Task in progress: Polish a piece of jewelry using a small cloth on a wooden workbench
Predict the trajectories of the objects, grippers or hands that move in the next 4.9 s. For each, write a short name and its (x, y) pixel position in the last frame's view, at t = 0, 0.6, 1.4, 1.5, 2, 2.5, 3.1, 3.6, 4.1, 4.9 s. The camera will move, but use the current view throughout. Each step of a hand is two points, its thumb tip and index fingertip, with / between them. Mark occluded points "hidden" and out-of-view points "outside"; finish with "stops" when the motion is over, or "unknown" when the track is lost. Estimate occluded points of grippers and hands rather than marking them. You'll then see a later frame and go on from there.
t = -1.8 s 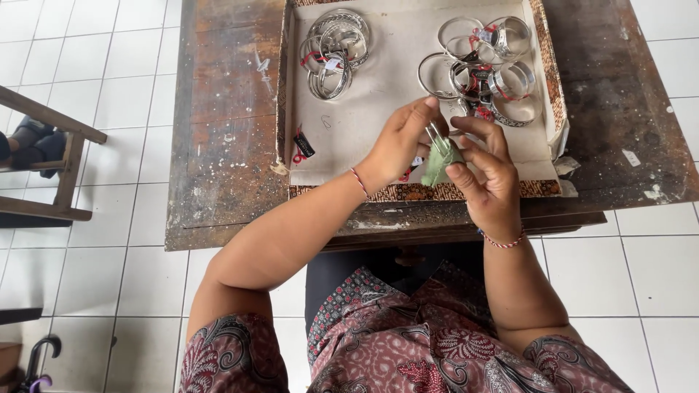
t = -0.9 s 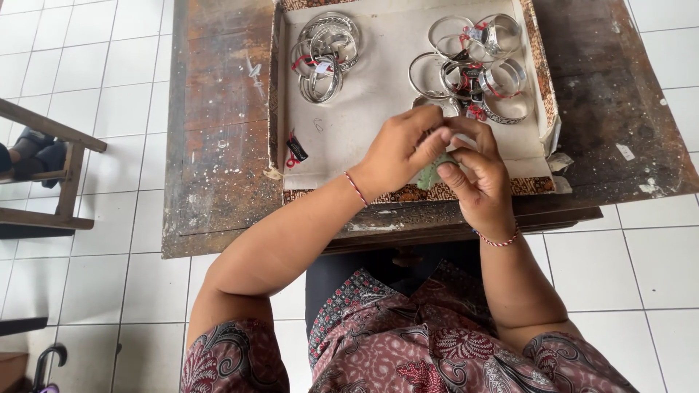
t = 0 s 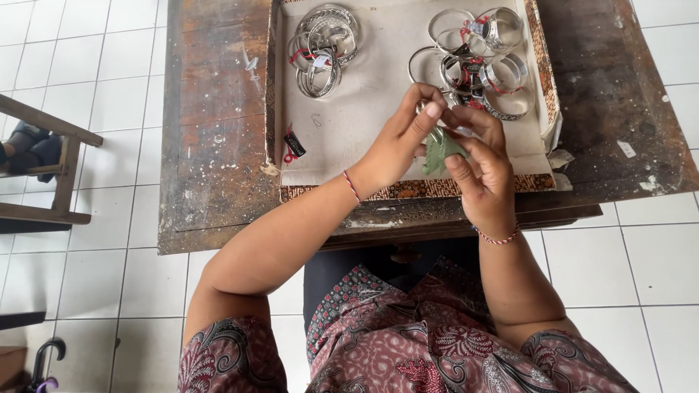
left hand: (437, 105)/(441, 106) (437, 109)/(447, 111) (446, 122)/(457, 102) (453, 128)/(457, 99) (437, 110)/(452, 98) (428, 103)/(455, 105) (443, 123)/(452, 113) (445, 121)/(454, 119) (430, 105)/(443, 115) (429, 104)/(453, 107)
right hand: (450, 156)/(445, 158) (455, 158)/(443, 146) (457, 154)/(448, 153) (456, 154)/(448, 157) (452, 154)/(447, 153) (441, 159)/(440, 171) (451, 161)/(452, 174) (452, 160)/(453, 174) (451, 157)/(447, 159) (447, 157)/(451, 167)

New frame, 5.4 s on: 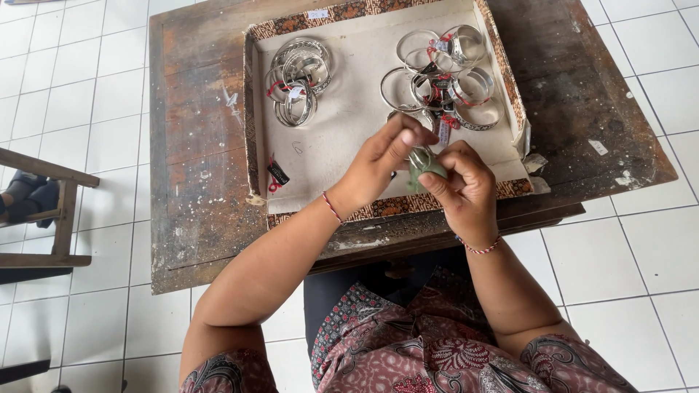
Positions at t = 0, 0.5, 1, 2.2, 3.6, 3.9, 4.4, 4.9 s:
green polishing cloth: (423, 170) (423, 180) (422, 174) (423, 169) (399, 158) (403, 156) (407, 145) (424, 128)
silver multi-band bangle with price tag: (418, 155) (422, 159) (415, 150) (417, 154) (405, 129) (400, 130) (400, 126) (411, 125)
left hand: (409, 133)/(424, 139) (427, 142)/(430, 145) (399, 125)/(428, 139) (417, 139)/(419, 152) (399, 111)/(409, 121) (384, 104)/(417, 114) (394, 111)/(409, 109) (396, 111)/(409, 129)
right hand: (425, 173)/(435, 180) (426, 177)/(438, 187) (429, 176)/(436, 188) (424, 171)/(431, 177) (407, 149)/(405, 150) (408, 148)/(408, 155) (405, 140)/(415, 150) (424, 117)/(424, 128)

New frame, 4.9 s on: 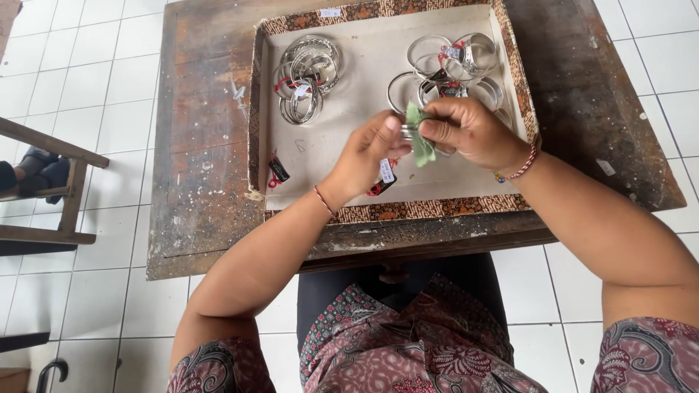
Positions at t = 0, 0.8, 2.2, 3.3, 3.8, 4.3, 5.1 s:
left hand: (393, 117)/(406, 136) (383, 108)/(393, 119) (402, 123)/(401, 138) (396, 116)/(404, 126) (390, 112)/(405, 122) (392, 113)/(408, 119) (387, 108)/(410, 128)
right hand: (422, 125)/(421, 137) (417, 125)/(418, 131) (415, 137)/(422, 135) (415, 135)/(424, 140) (409, 140)/(424, 143) (408, 142)/(424, 147) (415, 136)/(417, 149)

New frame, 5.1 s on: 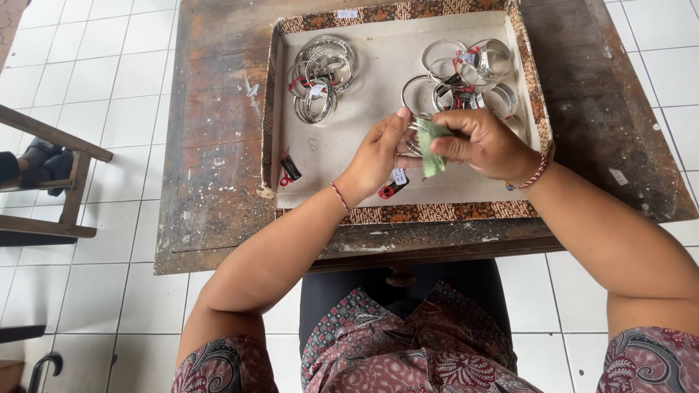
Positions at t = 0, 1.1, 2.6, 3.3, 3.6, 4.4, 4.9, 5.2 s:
left hand: (404, 110)/(425, 131) (416, 121)/(429, 133) (423, 128)/(417, 149) (422, 128)/(418, 149) (415, 125)/(417, 139) (419, 122)/(415, 130) (416, 118)/(416, 136) (409, 116)/(415, 135)
right hand: (432, 139)/(432, 153) (432, 137)/(434, 146) (427, 152)/(443, 151) (430, 153)/(432, 156) (430, 152)/(431, 152) (425, 140)/(421, 135) (429, 136)/(432, 142) (427, 139)/(426, 144)

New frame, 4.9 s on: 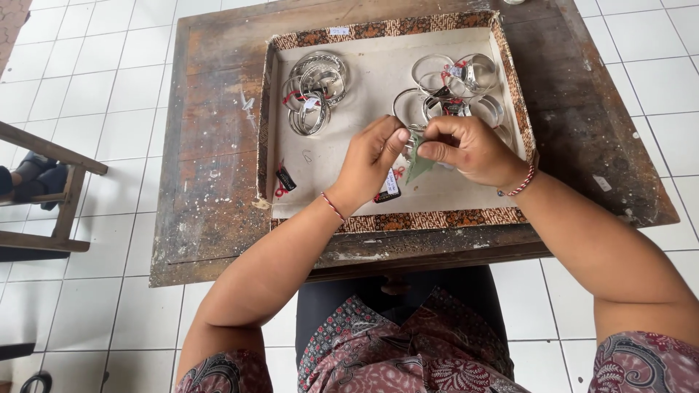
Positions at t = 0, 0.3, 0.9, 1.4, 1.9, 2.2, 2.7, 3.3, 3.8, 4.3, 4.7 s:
left hand: (406, 128)/(406, 146) (399, 127)/(405, 145) (406, 134)/(411, 145) (402, 128)/(412, 141) (393, 126)/(408, 138) (403, 131)/(412, 142) (401, 130)/(414, 142) (386, 118)/(406, 129) (399, 126)/(405, 142) (410, 133)/(409, 149) (410, 133)/(409, 151)

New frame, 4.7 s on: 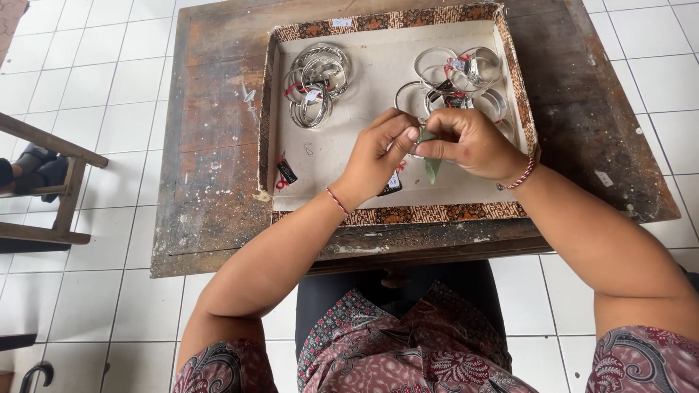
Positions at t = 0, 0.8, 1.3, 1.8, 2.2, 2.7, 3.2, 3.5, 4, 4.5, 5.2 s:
green polishing cloth: (430, 158) (431, 164) (431, 144) (415, 144) (419, 145) (425, 153) (428, 148) (428, 155) (426, 151) (423, 150) (420, 149)
left hand: (414, 126)/(413, 144) (416, 132)/(406, 157) (405, 120)/(399, 147) (401, 118)/(402, 141) (403, 120)/(405, 139) (409, 124)/(404, 143) (402, 122)/(386, 150) (412, 125)/(396, 150) (406, 124)/(405, 136) (398, 118)/(399, 139) (399, 116)/(396, 135)
right hand: (418, 145)/(425, 145) (417, 155)/(430, 153) (438, 132)/(426, 124) (421, 136)/(414, 135) (419, 136)/(416, 136) (418, 136)/(426, 145) (426, 133)/(425, 135) (424, 139)/(424, 145) (423, 140)/(422, 141) stops

